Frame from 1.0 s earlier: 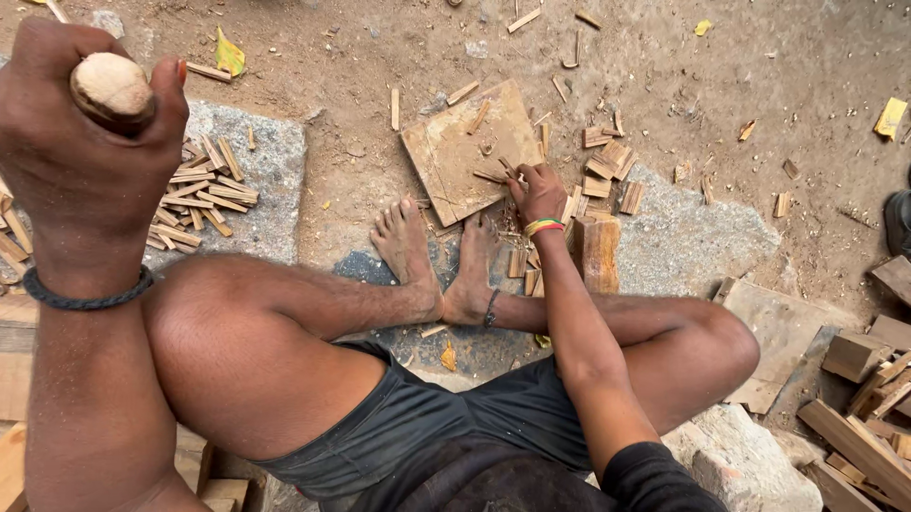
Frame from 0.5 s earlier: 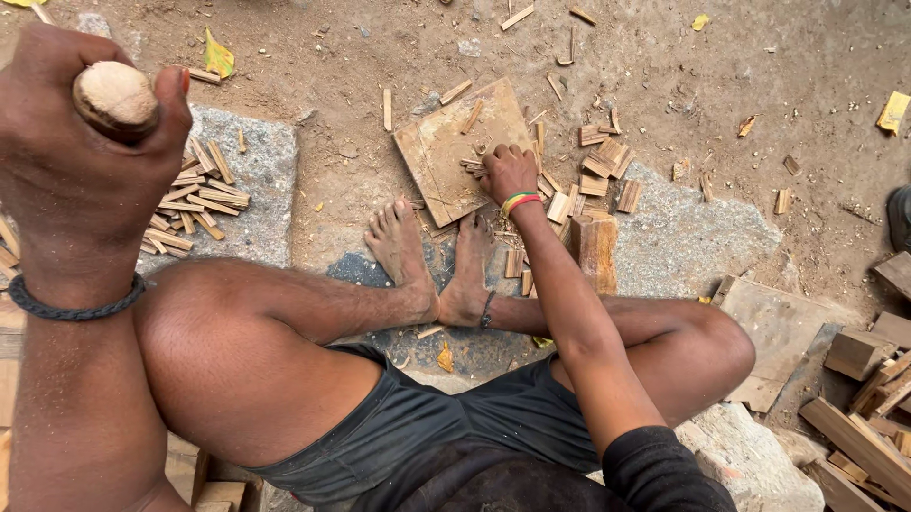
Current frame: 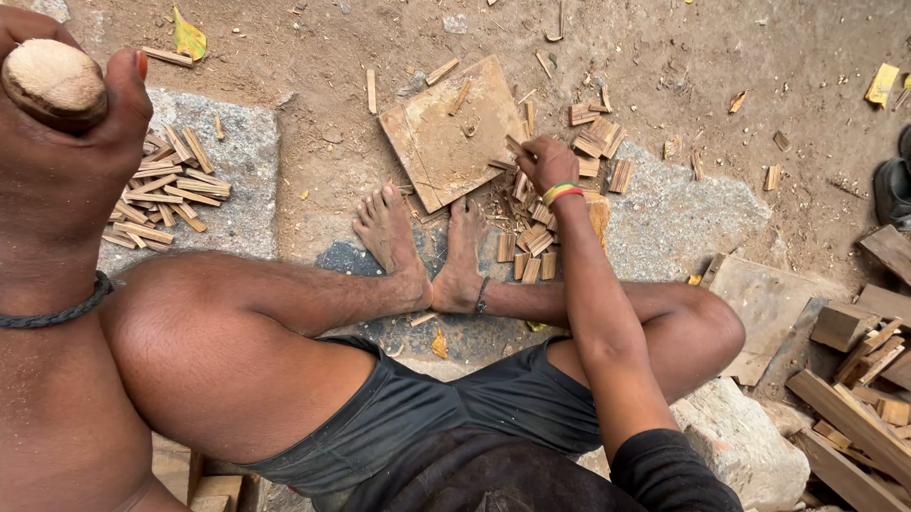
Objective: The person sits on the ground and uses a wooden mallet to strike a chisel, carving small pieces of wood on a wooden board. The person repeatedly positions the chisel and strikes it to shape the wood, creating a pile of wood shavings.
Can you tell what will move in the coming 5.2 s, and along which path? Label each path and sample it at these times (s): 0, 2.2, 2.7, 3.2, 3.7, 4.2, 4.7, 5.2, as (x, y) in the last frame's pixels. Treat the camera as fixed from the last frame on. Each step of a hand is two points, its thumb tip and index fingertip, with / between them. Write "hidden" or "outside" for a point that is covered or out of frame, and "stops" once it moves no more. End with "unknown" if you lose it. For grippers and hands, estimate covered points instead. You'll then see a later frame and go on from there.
chisel with round wooden handle: (54, 84) hidden hidden hidden (248, 71) (295, 131) (146, 77) (146, 58)
small flat wood piece: hidden hidden (556, 201) (586, 185) (737, 221) (644, 169) (482, 173) (476, 173)
right hand: (517, 156)/(521, 152) (694, 210)/(709, 200) (559, 178)/(585, 180) (586, 175)/(589, 165) (709, 176)/(720, 156) (628, 135)/(629, 129) (462, 146)/(460, 146) (453, 146)/(449, 143)

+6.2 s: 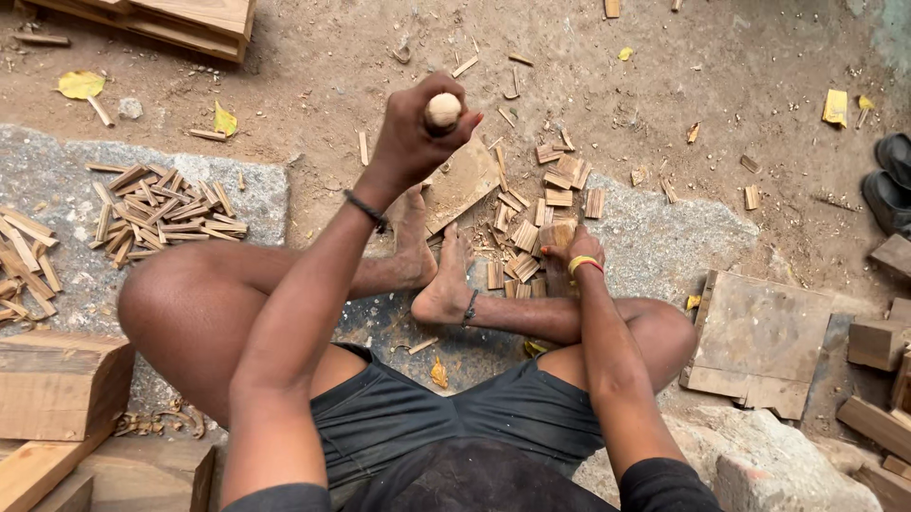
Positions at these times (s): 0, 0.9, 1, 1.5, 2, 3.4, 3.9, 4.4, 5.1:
chisel with round wooden handle: (443, 111) (472, 151) (470, 151) (480, 158) (460, 128) hidden hidden (459, 160) (432, 137)
block-headed wooden mallet: (559, 249) (555, 178) (557, 182) (557, 187) (584, 142) (488, 153) (507, 132) (533, 135) (506, 153)
left hand: (477, 116)/(460, 104) (494, 165)/(481, 151) (494, 165)/(481, 152) (500, 170)/(490, 159) (479, 139)/(467, 130) (480, 169)/(478, 159) (474, 178)/(468, 168) (473, 175)/(467, 161) (470, 189)/(466, 178)
right hand: (541, 252)/(580, 234) (561, 172)/(601, 153) (564, 188)/(596, 182) (549, 244)/(584, 227) (571, 201)/(601, 191) (543, 226)/(581, 168) (531, 224)/(585, 170) (532, 228)/(601, 180) (521, 232)/(574, 182)

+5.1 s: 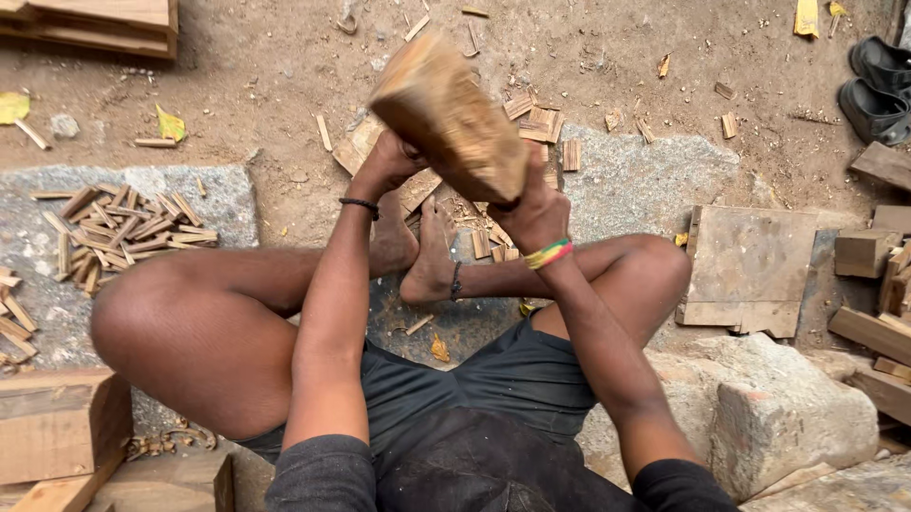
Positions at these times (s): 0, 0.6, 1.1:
chisel with round wooden handle: (382, 113) (347, 92) (416, 107)
block-headed wooden mallet: (451, 119) (566, 113) (601, 174)
left hand: (433, 163)/(427, 152) (381, 86)/(367, 88) (445, 111)/(426, 106)
right hand: (490, 201)/(536, 141) (529, 211)/(577, 173) (532, 242)/(554, 224)

